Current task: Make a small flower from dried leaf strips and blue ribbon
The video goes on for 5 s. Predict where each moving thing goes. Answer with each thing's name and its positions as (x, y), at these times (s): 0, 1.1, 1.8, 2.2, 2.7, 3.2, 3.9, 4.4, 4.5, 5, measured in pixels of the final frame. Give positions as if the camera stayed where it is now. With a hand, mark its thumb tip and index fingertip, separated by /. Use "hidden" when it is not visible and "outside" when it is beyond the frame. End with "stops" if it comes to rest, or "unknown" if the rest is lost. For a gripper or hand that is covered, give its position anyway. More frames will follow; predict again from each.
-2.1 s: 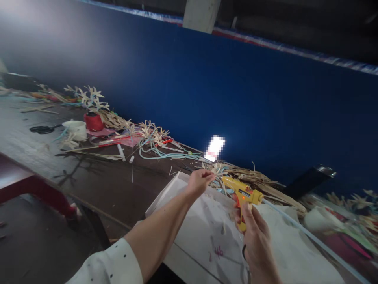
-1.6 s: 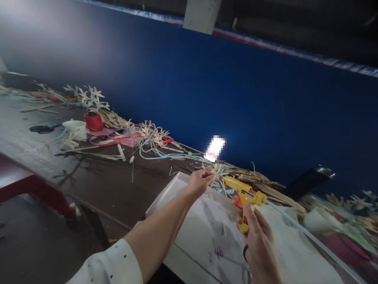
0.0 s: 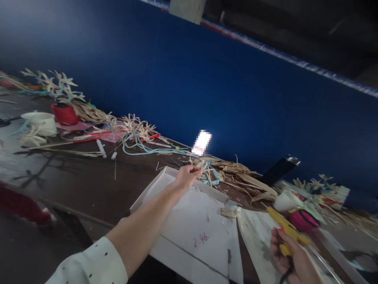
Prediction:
yellow hot glue gun: (288, 231) (265, 224) stops
right hand: (275, 232)/(277, 229) (263, 202)/(265, 199) (204, 167)/(202, 168) (204, 169)/(202, 170) (204, 169)/(203, 170) stops

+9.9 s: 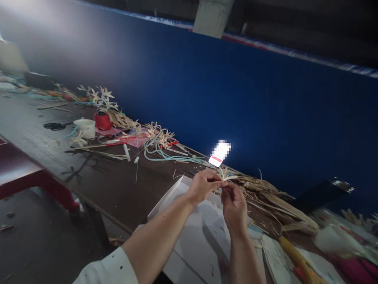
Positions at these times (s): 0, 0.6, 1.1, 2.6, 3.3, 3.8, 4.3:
small dried leaf flower: (225, 177) (228, 184) (229, 191) stops
left hand: (228, 182)/(224, 183) (228, 185)/(224, 184) (233, 196)/(228, 196) (232, 195)/(227, 196) (231, 195)/(228, 196) (230, 196)/(227, 196) (231, 193)/(225, 194)

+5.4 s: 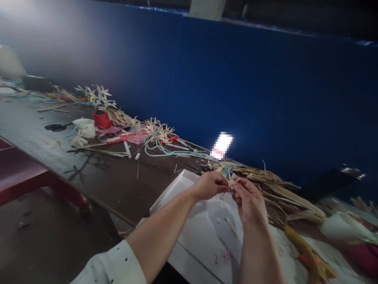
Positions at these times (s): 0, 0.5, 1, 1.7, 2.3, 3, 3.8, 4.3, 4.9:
small dried leaf flower: (230, 183) (231, 183) (231, 183) (232, 182) (230, 174) (226, 171) (229, 170) (222, 172) (217, 171)
left hand: (232, 190)/(227, 191) (233, 192)/(227, 193) (233, 193)/(226, 193) (236, 189)/(227, 190) (230, 177)/(223, 180) (230, 177)/(225, 178) (222, 166)/(224, 165) (199, 150)/(199, 150) (218, 167)/(212, 172)
right hand: (232, 181)/(233, 178) (231, 184)/(232, 180) (231, 183)/(231, 180) (237, 179)/(236, 177) (248, 177)/(257, 173) (226, 181)/(226, 173) (229, 178)/(229, 175) (221, 180)/(220, 178) (213, 183)/(214, 180)

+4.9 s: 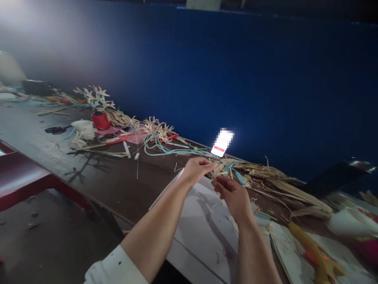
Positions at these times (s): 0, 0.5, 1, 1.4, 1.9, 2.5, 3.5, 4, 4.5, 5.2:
left hand: (218, 164)/(212, 169) (219, 164)/(213, 169) (219, 163)/(215, 168) (219, 165)/(215, 168) (220, 164)/(215, 167) (222, 166)/(216, 169) (216, 155)/(217, 163) (222, 169)/(219, 171) stops
right hand: (213, 181)/(214, 178) (219, 177)/(218, 177) (219, 178)/(219, 175) (218, 178)/(217, 177) (221, 176)/(221, 178) (222, 177)/(222, 180) (223, 177)/(223, 176) (218, 180)/(218, 178) (220, 179)/(220, 178) (219, 179)/(220, 174)

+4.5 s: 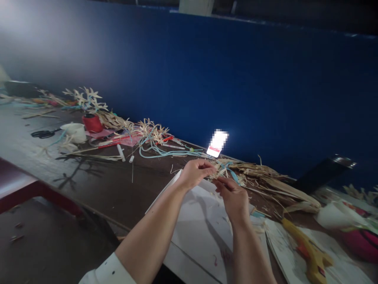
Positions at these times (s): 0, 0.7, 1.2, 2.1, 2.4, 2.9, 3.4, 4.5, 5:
small dried leaf flower: (216, 172) (215, 172) (216, 173) (224, 170) (225, 169) (223, 169) (222, 167) (218, 161) (218, 161)
left hand: (217, 169)/(215, 170) (217, 168)/(214, 170) (216, 169)/(213, 170) (218, 168)/(219, 170) (223, 175)/(223, 173) (225, 178)/(222, 176) (222, 170)/(222, 170) (216, 166)/(215, 165) (217, 167)/(216, 166)
right hand: (216, 179)/(215, 178) (215, 180)/(216, 175) (215, 180)/(216, 177) (224, 177)/(225, 173) (224, 176)/(226, 170) (222, 178)/(227, 168) (224, 177)/(230, 167) (275, 193)/(273, 185) (223, 201)/(225, 202)

